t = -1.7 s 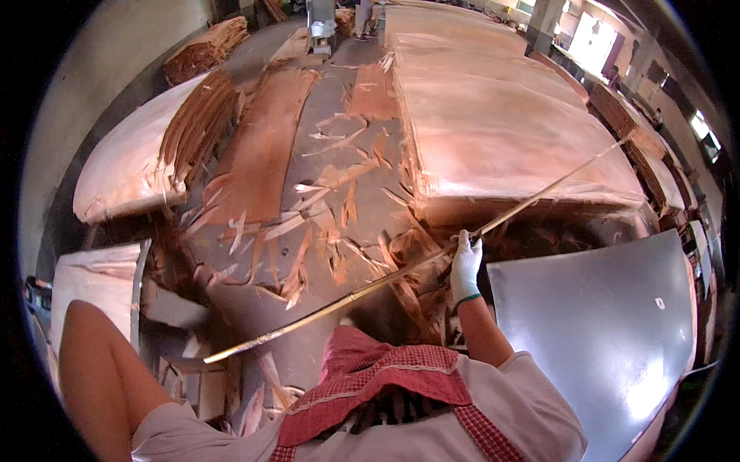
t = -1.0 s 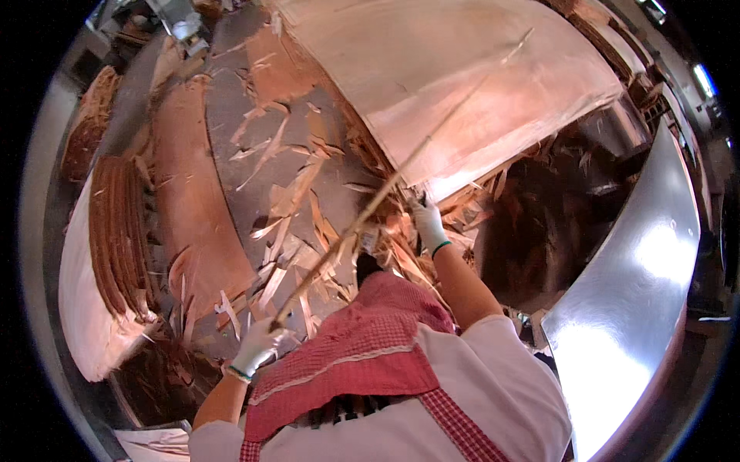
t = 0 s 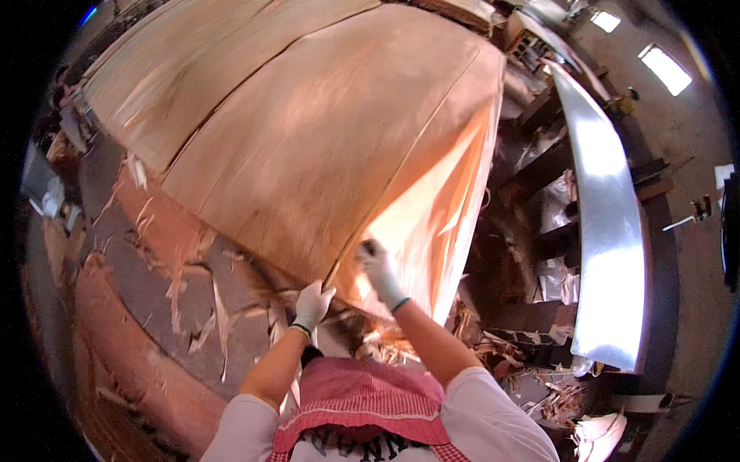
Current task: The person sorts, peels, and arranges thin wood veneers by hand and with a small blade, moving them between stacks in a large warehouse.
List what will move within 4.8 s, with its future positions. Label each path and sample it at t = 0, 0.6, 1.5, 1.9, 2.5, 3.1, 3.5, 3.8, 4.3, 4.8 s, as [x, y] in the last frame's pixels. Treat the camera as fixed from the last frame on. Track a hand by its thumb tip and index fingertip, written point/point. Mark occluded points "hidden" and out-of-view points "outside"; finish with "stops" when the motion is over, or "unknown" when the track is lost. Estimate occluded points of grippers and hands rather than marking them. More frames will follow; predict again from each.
long bamboo stick: [390, 181] [308, 353] [369, 352] [481, 450] [564, 441] hidden hidden hidden hidden hidden
large veneer sheet with holes: [387, 179] [338, 137] [327, 145] [387, 211] [562, 274] [616, 272] [626, 282] [625, 276] [605, 278] [607, 289]
small black knife: [369, 247] [289, 239] [387, 271] [516, 388] [597, 400] [634, 370] [651, 357] [647, 348] hidden hidden
left hand: [331, 291]/[324, 292] [335, 313]/[334, 313] [341, 330]/[352, 321] [221, 316]/[244, 311] [369, 302]/[372, 298] [535, 307]/[534, 306] [578, 342]/[577, 340] [578, 339]/[577, 339] [585, 340]/[581, 339] [586, 346]/[585, 343]
right hand: [357, 250]/[357, 246] [284, 245]/[291, 240] [377, 268]/[380, 273] [505, 385]/[503, 384] [592, 398]/[591, 399] [631, 367]/[631, 368] [649, 357]/[650, 358] [646, 348]/[645, 350] [630, 349]/[629, 351] [621, 370]/[622, 369]

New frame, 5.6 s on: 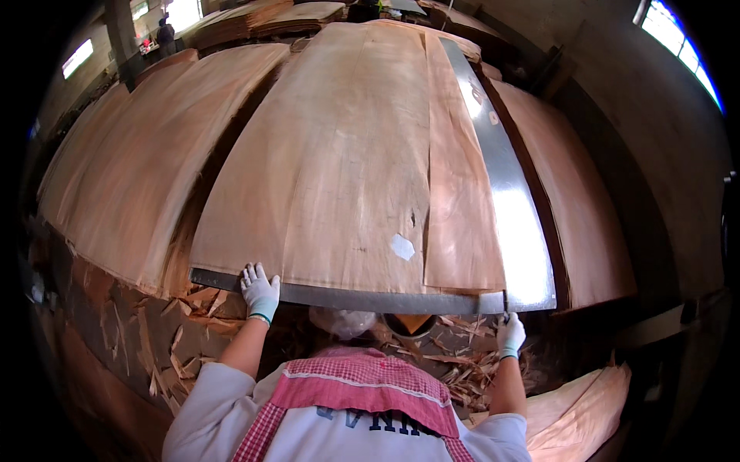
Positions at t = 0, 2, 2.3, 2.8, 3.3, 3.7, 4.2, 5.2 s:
long bamboo stick: [505, 303] [304, 170] stops
large veneer sheet with holes: [353, 162] [425, 194] [376, 186] stops
notched pinkish veneer piece: [569, 418] [553, 452] [575, 413] [474, 157] [453, 134] [456, 195] [450, 222] [435, 232]
small black knife: hidden hidden [595, 391] [528, 118] [570, 198] [514, 286] [491, 298] [494, 294]
left hand: [276, 278]/[257, 264] [386, 314]/[385, 306] [357, 305]/[356, 298] [352, 240]/[360, 247] [373, 99]/[405, 111] [402, 192]/[405, 195] [399, 223]/[395, 222] [391, 240]/[386, 243]
right hand: [502, 316]/[509, 320] outside [611, 367]/[613, 364] [523, 81]/[524, 90] [573, 164]/[573, 168] [512, 262]/[513, 263] [494, 274]/[492, 278] [486, 288]/[486, 291]

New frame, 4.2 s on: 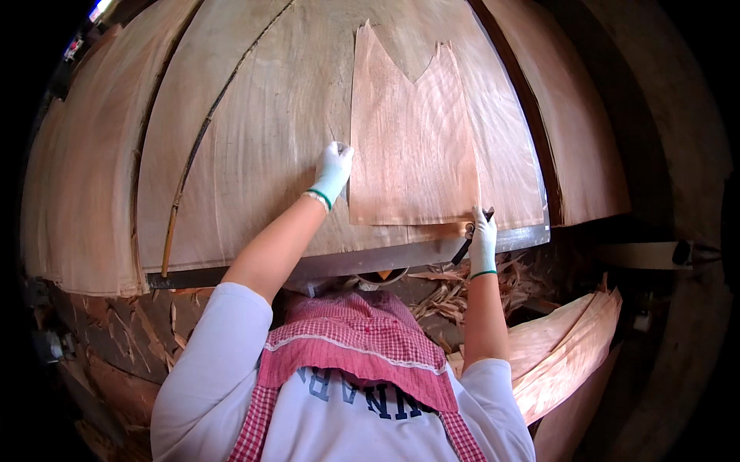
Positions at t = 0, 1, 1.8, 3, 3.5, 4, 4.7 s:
notched pinkish veneer piece: [413, 144] [395, 158] [395, 168] [389, 152] stops
small black knife: [472, 237] [476, 228] [477, 229] [387, 211] [399, 196] [352, 122] hidden
left hand: [348, 149]/[345, 149] [340, 176]/[335, 178] [341, 186]/[330, 177] [340, 141]/[338, 124] [349, 87]/[355, 79] [349, 85]/[361, 72] [359, 91]/[361, 76]
right hand: [476, 206]/[473, 211] [466, 221]/[467, 223] [466, 223]/[468, 228] [381, 216]/[386, 215] [390, 200]/[397, 209] [353, 94]/[358, 99] [363, 320]/[373, 322]

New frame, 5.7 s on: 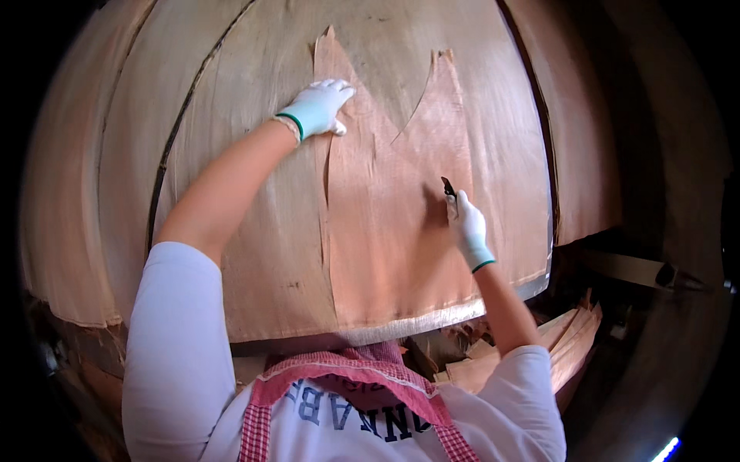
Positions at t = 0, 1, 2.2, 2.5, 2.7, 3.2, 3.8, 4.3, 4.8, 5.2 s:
small black knife: [449, 191] [415, 156] [464, 166] [465, 272] [438, 369] [481, 136] [464, 137] [389, 270] [424, 263] [432, 320]
bunch of veneer offcuts: hidden [441, 83] [459, 116] [459, 119] [457, 117] [433, 81] [362, 124] [337, 37] [149, 275] [144, 278]
left hand: [342, 125]/[355, 92] [422, 121]/[427, 108] [449, 135]/[458, 126] [446, 145]/[459, 134] [447, 147]/[462, 136] [427, 101]/[425, 81] [360, 89]/[323, 67] [310, 8]/[301, 17] [122, 269]/[113, 254] [281, 373]/[277, 363]
right hand: [448, 200]/[455, 204] [412, 158]/[417, 164] [466, 175]/[474, 182] [461, 278]/[467, 281] [440, 362]/[445, 366] [468, 142]/[480, 146] [457, 148]/[456, 142] [396, 278]/[402, 271] [419, 272]/[419, 261] [417, 314]/[415, 307]

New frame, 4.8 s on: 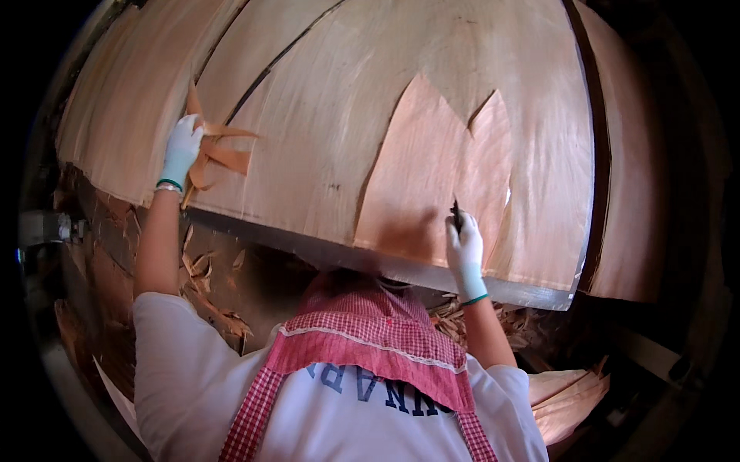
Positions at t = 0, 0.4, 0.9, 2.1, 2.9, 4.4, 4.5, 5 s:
small black knife: [457, 216] [447, 272] [377, 324] [429, 356] [491, 328] [598, 334] [660, 332] [566, 154]
white tape strip: hidden hidden hidden [329, 310] [464, 305] [537, 319] [606, 337] [558, 151]
left hand: [200, 125]/[198, 112] [286, 258]/[287, 249] [324, 229]/[320, 222] [384, 356]/[387, 343] [393, 259]/[392, 256] [476, 196]/[474, 185] [493, 146]/[489, 134] [498, 131]/[487, 105]
right hand: [450, 223]/[453, 214] [434, 258]/[435, 256] [366, 320]/[370, 320] [410, 356]/[406, 349] [486, 318]/[490, 313] [603, 327]/[605, 323] [660, 318]/[660, 317] [562, 152]/[560, 154]

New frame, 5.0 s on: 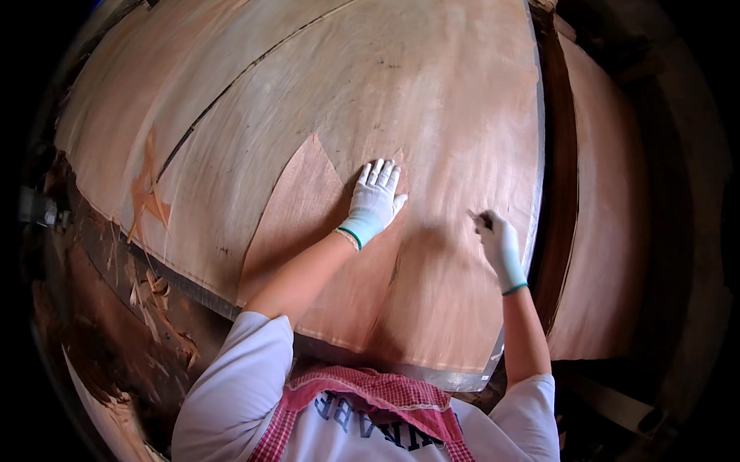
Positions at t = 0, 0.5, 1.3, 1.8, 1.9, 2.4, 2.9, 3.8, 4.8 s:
notched pinkish veneer piece: [324, 254] [324, 254] [341, 262] [339, 265] [338, 265] [343, 265] [337, 257] stops
small black knife: [486, 221] [428, 179] [436, 189] [447, 195] [450, 201] [470, 156] [438, 160] [453, 194] [369, 141]
white tape strip: [475, 217] [497, 245] [504, 248] [483, 204] [478, 196] [455, 155] [423, 161] hidden hidden
left hand: [403, 194]/[394, 165] [386, 171]/[382, 158] [381, 174]/[379, 171] [365, 182]/[367, 176] [367, 178]/[369, 173] [385, 165]/[382, 162] [388, 167]/[383, 163] [399, 165]/[403, 150] [308, 164]/[310, 157]
right hand: [480, 219]/[480, 221] [410, 170]/[414, 176] [418, 174]/[420, 178] [408, 198]/[406, 192] [402, 198]/[404, 196] [453, 155]/[457, 158] [423, 158]/[427, 165] [434, 174]/[434, 181] [351, 141]/[359, 146]

